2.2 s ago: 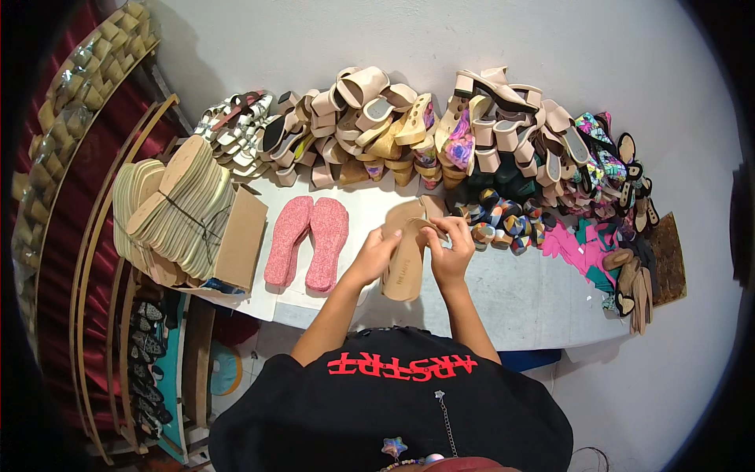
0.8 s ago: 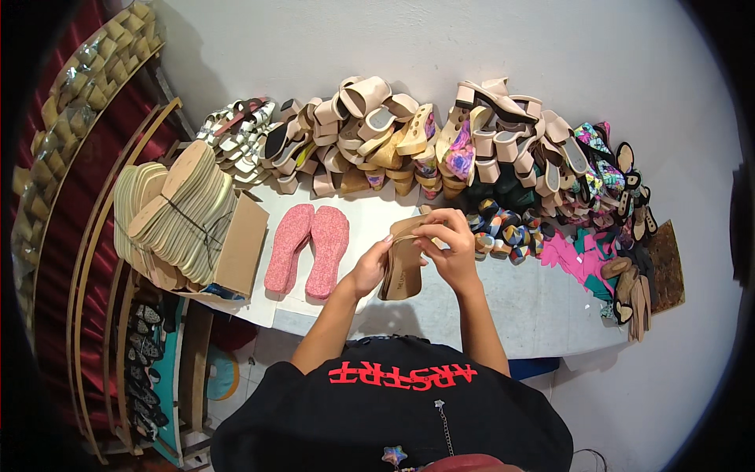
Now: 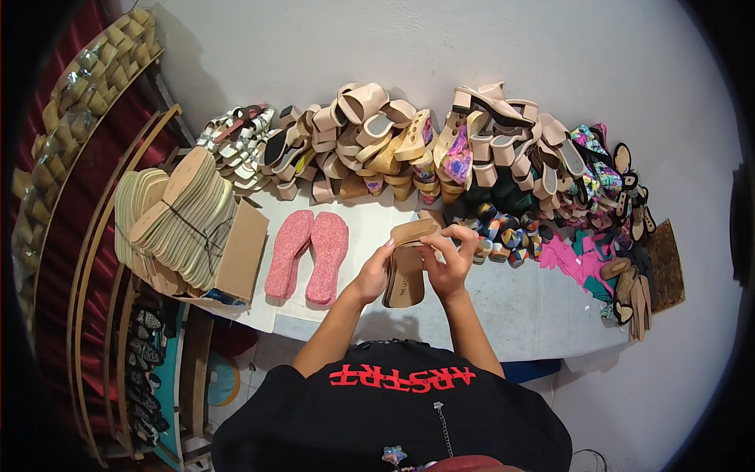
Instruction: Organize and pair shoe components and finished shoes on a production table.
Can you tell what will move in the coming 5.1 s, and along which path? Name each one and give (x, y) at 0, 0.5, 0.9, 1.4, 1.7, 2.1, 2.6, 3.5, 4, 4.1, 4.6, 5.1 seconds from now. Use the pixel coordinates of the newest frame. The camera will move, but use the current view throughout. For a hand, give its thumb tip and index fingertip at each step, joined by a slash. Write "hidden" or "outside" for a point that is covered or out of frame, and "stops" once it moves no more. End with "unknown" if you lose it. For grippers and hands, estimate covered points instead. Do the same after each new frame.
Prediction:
stack of tan insoles: (406, 264) (397, 256) (403, 260) (381, 252) (357, 243) (395, 259) (400, 269) (397, 265) (388, 259) (382, 260) (400, 264) (401, 270)
left hand: (390, 240)/(415, 237) (377, 231)/(401, 228) (397, 247)/(408, 237) (372, 239)/(379, 223) (348, 229)/(352, 215) (393, 242)/(399, 235) (400, 249)/(413, 245) (390, 239)/(406, 241) (377, 231)/(394, 230) (368, 228)/(389, 228) (380, 228)/(410, 230) (396, 237)/(423, 250)
right hand: (424, 246)/(430, 239) (424, 252)/(427, 250) (422, 252)/(426, 249) (427, 262)/(427, 258) (446, 265)/(450, 256) (416, 250)/(419, 239) (416, 247)/(420, 235) (417, 247)/(420, 233) (426, 261)/(431, 249) (433, 278)/(434, 263) (434, 259)/(430, 252) (424, 247)/(424, 235)

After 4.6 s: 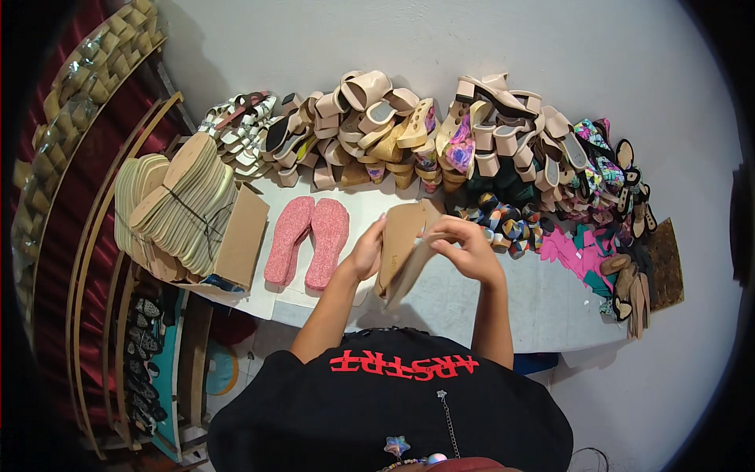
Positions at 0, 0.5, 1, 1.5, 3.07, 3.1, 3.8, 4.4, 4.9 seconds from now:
left hand: (382, 214)/(412, 216) (397, 223)/(425, 237) (392, 218)/(423, 225) (397, 223)/(421, 224) (369, 209)/(395, 197) (375, 212)/(400, 203) (400, 221)/(425, 224) (397, 220)/(418, 224) (396, 241)/(396, 235)
right hand: (436, 245)/(432, 238) (426, 234)/(426, 221) (423, 234)/(425, 218) (430, 239)/(430, 231) (443, 240)/(441, 227) (441, 238)/(438, 226) (430, 227)/(432, 209) (425, 228)/(429, 216) (397, 266)/(398, 264)

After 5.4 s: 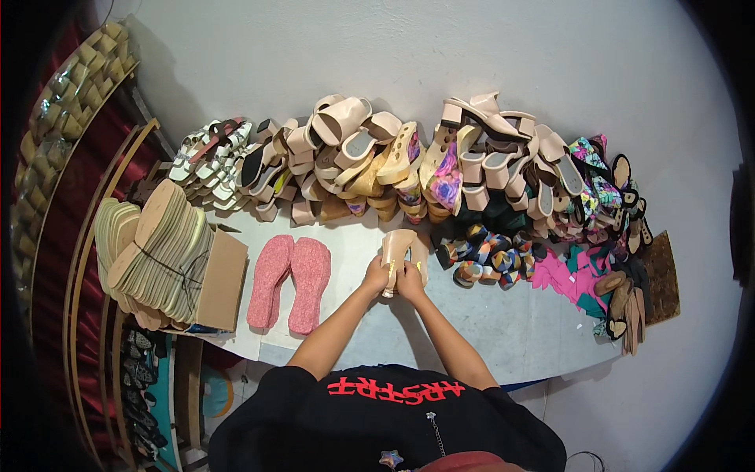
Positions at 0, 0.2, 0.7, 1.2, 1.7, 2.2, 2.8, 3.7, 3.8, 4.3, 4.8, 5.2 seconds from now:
stack of tan insoles: (394, 261) (393, 256) (390, 260) (383, 264) (376, 251) stops
beige heeled sandal with grey insole: (303, 138) (303, 138) (303, 138) (303, 138) (303, 138) (298, 142) (301, 147) (336, 107) (349, 102) (398, 130) stops
left hand: (388, 265)/(387, 259) (387, 265)/(380, 253) (384, 277)/(381, 265) (284, 247)/(288, 240) (289, 215)/(284, 208) (310, 169)/(296, 144) (307, 164)/(300, 152) (334, 148)/(331, 129) (346, 152)/(344, 133) (384, 170)/(394, 160) (335, 155)/(333, 139) (278, 199)/(258, 186)
right hand: (399, 269)/(402, 260) (399, 268)/(404, 253) (381, 298)/(393, 273) (378, 288)/(392, 270) (291, 235)/(295, 210) (302, 155)/(314, 128) (318, 154)/(329, 128) (320, 177)/(335, 150) (319, 180)/(334, 153) (317, 191)/(327, 153) (313, 189)/(328, 156) (309, 172)/(324, 144)

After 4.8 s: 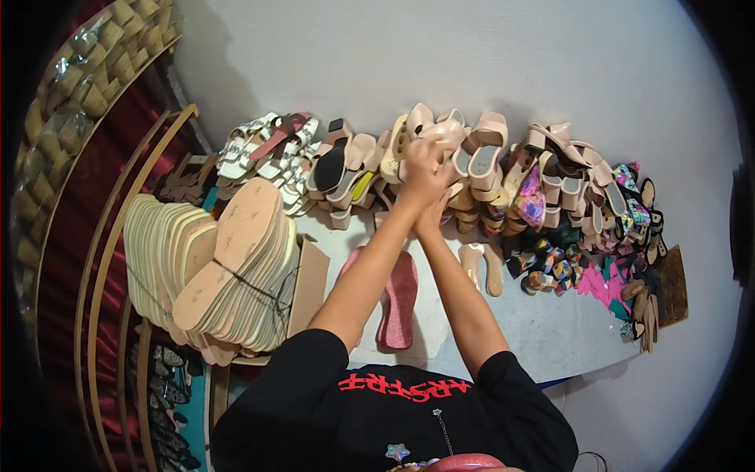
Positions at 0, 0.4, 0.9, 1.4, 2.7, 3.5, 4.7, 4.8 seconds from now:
beige sandal with yellow insole: (366, 181) (366, 181) (366, 181) (366, 181) (366, 181) (370, 164) (433, 265) (443, 271)
left hand: (448, 169)/(447, 153) (351, 206)/(327, 190) (365, 221)/(354, 211) (370, 197)/(360, 199) (351, 199)/(322, 178) (344, 189)/(317, 169) (337, 186)/(303, 187) (338, 186)/(307, 186)
right hand: (400, 199)/(425, 167) (397, 181)/(426, 155) (399, 177)/(430, 159) (388, 226)/(393, 207) (365, 219)/(386, 212) (354, 187)/(366, 183) (455, 292)/(461, 288) (459, 299)/(465, 295)

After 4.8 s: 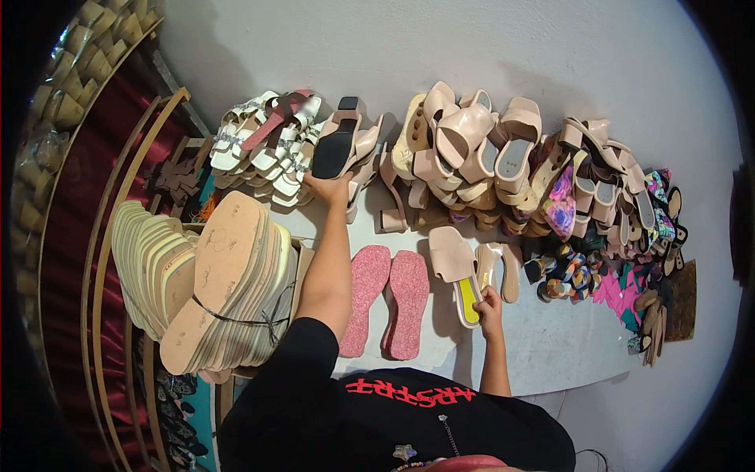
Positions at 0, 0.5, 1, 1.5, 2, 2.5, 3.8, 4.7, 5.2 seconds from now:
bunch of beige sandals with black sole: (337, 146) (336, 144) (349, 164) (492, 271) (493, 294) (498, 289) stops
beige block-heeled sandal: (393, 194) (393, 194) (393, 194) (393, 194) (393, 194) (393, 194) (383, 172) (387, 187) (393, 197)
left hand: (347, 171)/(313, 171) (348, 170)/(311, 162) (378, 212)/(322, 208) (482, 326)/(447, 292) (480, 326)/(473, 304) (360, 214)/(345, 201) (361, 210)/(349, 196) (365, 213)/(337, 193) (372, 221)/(348, 208)
right hand: (474, 306)/(480, 303) (464, 299)/(471, 294) (397, 233)/(416, 205) (486, 303)/(491, 282) (498, 305)/(497, 299) (460, 258)/(479, 241) (379, 214)/(392, 186) (377, 232)/(396, 213) (364, 208)/(360, 216)

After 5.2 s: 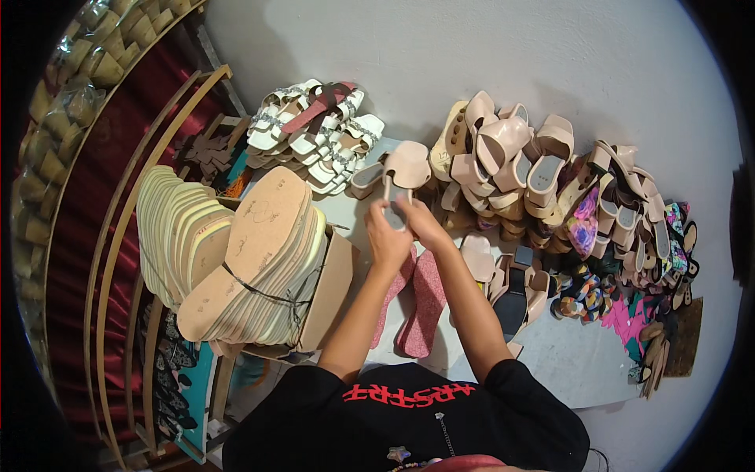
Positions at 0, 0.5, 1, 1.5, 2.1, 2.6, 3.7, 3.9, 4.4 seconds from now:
beige heeled sandal with grey insole: (402, 183) (412, 207) (412, 212) (409, 205) (455, 177) (427, 193) (420, 236) (397, 218) (390, 154)
beige heeled sandal with grey insole: (369, 176) (384, 165) (377, 164) (382, 162) (378, 163) (378, 163) (378, 163) (378, 163) hidden
beige block-heeled sandal: (429, 196) hidden hidden hidden (412, 179) hidden (416, 181) stops
left hand: (406, 217)/(385, 201) (380, 183)/(371, 168) (376, 183)/(366, 176) (375, 200)/(367, 185) (412, 214)/(413, 195) (405, 197)/(403, 188) (413, 257)/(411, 250) (411, 246)/(385, 223) (392, 180)/(374, 160)
right hand: (398, 204)/(393, 212) (417, 231)/(416, 233) (418, 233)/(417, 237) (415, 231)/(416, 224) (463, 215)/(454, 206) (433, 230)/(429, 224) (456, 301)/(477, 281) (470, 287)/(480, 273) (470, 294)/(479, 267)

